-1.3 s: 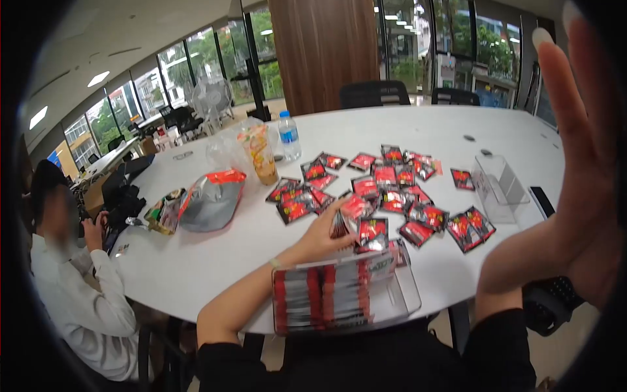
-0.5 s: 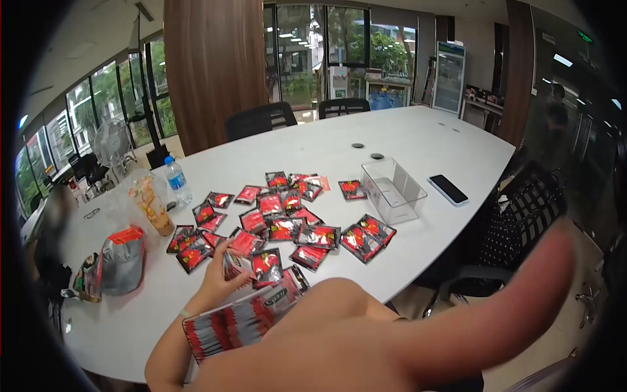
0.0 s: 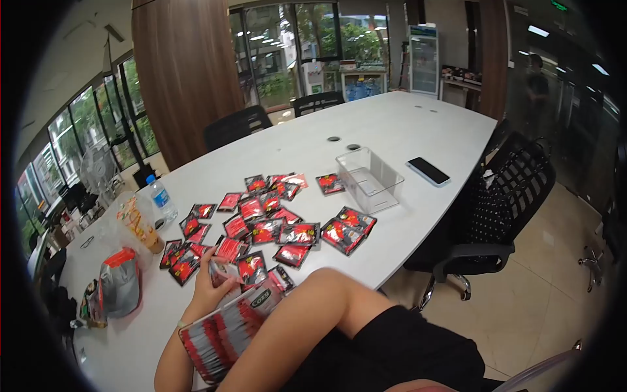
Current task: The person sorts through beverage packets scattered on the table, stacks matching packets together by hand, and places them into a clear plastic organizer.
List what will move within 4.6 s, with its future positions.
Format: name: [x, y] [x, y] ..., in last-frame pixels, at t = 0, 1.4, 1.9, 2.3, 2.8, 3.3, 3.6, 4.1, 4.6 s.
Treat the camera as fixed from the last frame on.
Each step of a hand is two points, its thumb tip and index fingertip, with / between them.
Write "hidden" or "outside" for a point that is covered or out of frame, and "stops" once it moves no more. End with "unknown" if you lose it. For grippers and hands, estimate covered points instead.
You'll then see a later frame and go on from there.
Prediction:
pink Cozy tea packet: [298, 181] [298, 181] [298, 181] [292, 183] [284, 185] [280, 190] [278, 192] [220, 234] [222, 240]

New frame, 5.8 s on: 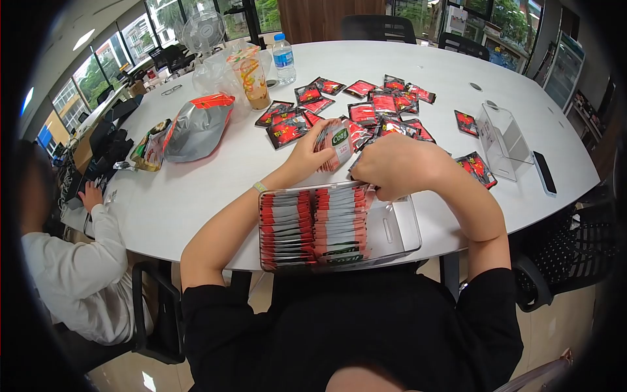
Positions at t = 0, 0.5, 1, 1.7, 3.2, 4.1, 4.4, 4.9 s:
left hand: [331, 151]/[334, 123] [333, 152]/[335, 121] [332, 152]/[335, 124] [333, 156]/[338, 127] [340, 155]/[341, 135] [337, 159]/[339, 133] [340, 158]/[341, 134] [342, 161]/[345, 139]
right hand: [383, 190]/[380, 180] [375, 197]/[379, 181] [348, 143]/[336, 115] [404, 189]/[406, 178] [351, 147]/[342, 119] [395, 193]/[400, 177] [390, 195]/[393, 168] [357, 142]/[354, 129]

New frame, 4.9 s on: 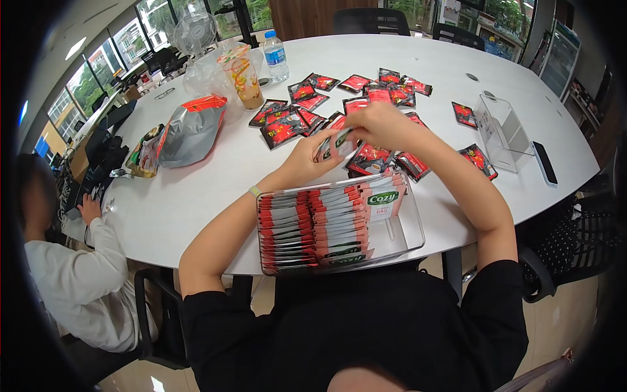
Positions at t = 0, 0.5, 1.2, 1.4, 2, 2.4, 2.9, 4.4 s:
pink Cozy tea packet: [345, 142] [383, 196] [383, 206] [383, 206] hidden hidden hidden hidden
pink Cozy tea packet: hidden hidden hidden [346, 143] [381, 211] [383, 211] [383, 211] hidden
left hand: [339, 159]/[340, 136] [331, 156]/[340, 133] [341, 160]/[340, 141] [339, 160]/[340, 139] [335, 147]/[337, 136] [343, 155]/[346, 144] [335, 150]/[340, 136] [338, 147]/[339, 139]
right hand: [353, 138]/[350, 126] [400, 180]/[403, 171] [347, 146]/[344, 122] [353, 134]/[350, 124] [389, 197]/[394, 188] [365, 156]/[361, 137] [398, 123]/[402, 116] [401, 193]/[410, 182]

